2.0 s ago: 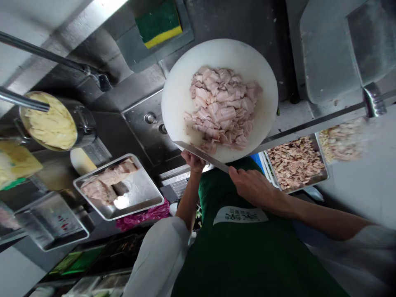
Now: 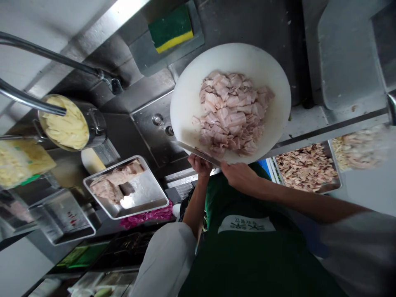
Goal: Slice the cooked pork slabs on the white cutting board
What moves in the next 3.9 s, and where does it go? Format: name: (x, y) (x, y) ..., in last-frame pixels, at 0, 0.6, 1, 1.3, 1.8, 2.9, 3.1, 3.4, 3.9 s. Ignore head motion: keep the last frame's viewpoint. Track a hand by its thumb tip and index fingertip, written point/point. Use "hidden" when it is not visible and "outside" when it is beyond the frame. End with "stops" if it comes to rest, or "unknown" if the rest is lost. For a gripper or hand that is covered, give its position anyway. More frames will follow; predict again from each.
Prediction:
cleaver with black handle: (199, 153) (202, 160) (201, 159) (199, 157) (210, 161) (282, 109) (298, 118) (301, 122) (229, 152)
small pork chunk: (200, 160) (204, 156) (203, 155) (201, 154) (202, 162) (188, 134) (194, 109) (186, 83) (161, 156)
left hand: (205, 159)/(203, 155) (206, 157)/(202, 158) (206, 157)/(202, 158) (205, 157)/(203, 159) (205, 158)/(203, 155) (192, 130)/(185, 126) (202, 104)/(193, 100) (192, 77)/(182, 77) (162, 152)/(154, 153)
right hand: (230, 171)/(225, 171) (236, 180)/(231, 178) (238, 180)/(233, 180) (236, 177)/(231, 177) (237, 176)/(232, 176) (290, 139)/(294, 144) (301, 144)/(309, 152) (308, 148)/(309, 154) (256, 161)/(256, 158)

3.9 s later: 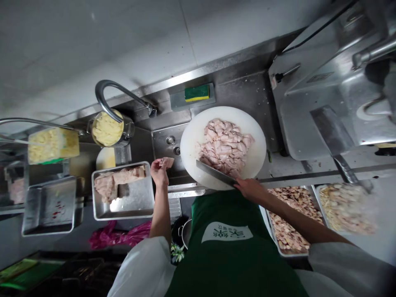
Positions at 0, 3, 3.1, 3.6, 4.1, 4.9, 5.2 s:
small pork chunk: (166, 163) hidden (210, 171) (208, 170) stops

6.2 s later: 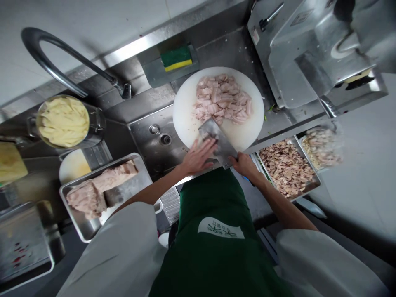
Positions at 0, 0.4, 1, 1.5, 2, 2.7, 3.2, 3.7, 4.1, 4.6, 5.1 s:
cleaver with black handle: (219, 144) (234, 153) (230, 146) (227, 145) (229, 150) (224, 147) (230, 157) (236, 168) (241, 156) (245, 155) (243, 150)
small pork chunk: (210, 141) (211, 139) (214, 140) (212, 139) (212, 139) (211, 140) (210, 138) (210, 140) (207, 137) (213, 130) (219, 140)
left hand: (211, 163)/(212, 143) (204, 147)/(202, 131) (219, 159)/(219, 141) (219, 160)/(219, 141) unknown
right hand: (229, 157)/(235, 159) (243, 168)/(247, 173) (235, 159)/(240, 167) (234, 160)/(237, 167) (235, 161)/(239, 167) (231, 163)/(235, 168) unknown

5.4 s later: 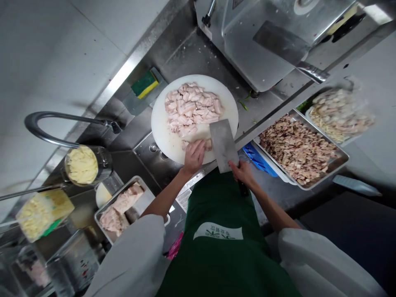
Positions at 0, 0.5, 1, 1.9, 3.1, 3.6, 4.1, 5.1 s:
cleaver with black handle: (225, 147) (222, 145) (221, 146) (247, 129) (199, 163) (177, 162) (177, 161) (197, 154)
long cooked pork slab: (129, 197) (129, 197) (129, 197) (129, 197) (128, 199) (129, 203) (128, 222) (136, 208)
left hand: (204, 151)/(205, 142) (215, 162)/(211, 143) (215, 163)/(211, 143) (198, 119)/(178, 113) (123, 190)/(127, 203) (123, 199)/(126, 208) (124, 228)/(133, 212) (138, 205)/(139, 205)
right hand: (228, 162)/(233, 167) (226, 160)/(229, 166) (228, 162)/(232, 166) (255, 146)/(260, 151) (206, 176)/(219, 174) (184, 174)/(198, 169) (184, 172)/(197, 168) (203, 167)/(218, 161)

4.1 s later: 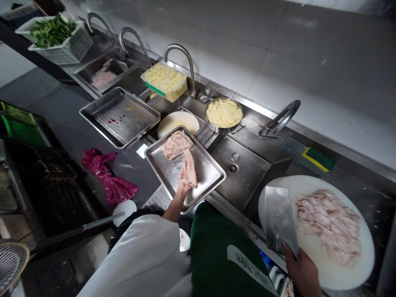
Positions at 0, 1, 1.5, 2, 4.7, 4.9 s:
cleaver with black handle: (281, 224) (292, 242) (296, 244) (318, 266) hidden outside
long cooked pork slab: (189, 169) (197, 167) (181, 171) stops
left hand: (184, 167)/(193, 166) (200, 168)/(196, 167) (186, 168)/(180, 163) unknown
right hand: (283, 242)/(286, 253) (291, 261)/(294, 271) (294, 264)/(297, 274) (315, 290)/(305, 295) unknown

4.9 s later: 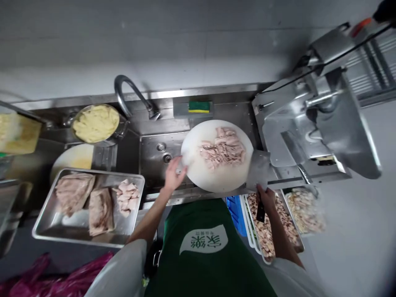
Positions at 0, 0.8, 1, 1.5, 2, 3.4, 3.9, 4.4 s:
cleaver with black handle: (258, 172) (242, 170) (242, 172) (245, 176) (189, 191) (161, 187) (215, 169) (257, 155)
large bunch of pork slices: hidden (234, 149) (234, 150) (245, 152) (177, 166) (118, 200) (124, 191) (124, 191)
left hand: (186, 169)/(182, 158) (245, 161)/(238, 147) (244, 162)/(238, 149) (251, 165)/(247, 152) (187, 181)/(176, 170) (97, 207)/(98, 197) (171, 169)/(168, 168) unknown
right hand: (258, 183)/(260, 191) (238, 171)/(237, 172) (238, 172)/(236, 171) (238, 176)/(238, 176) (182, 200)/(186, 193) (166, 209)/(169, 210) unknown

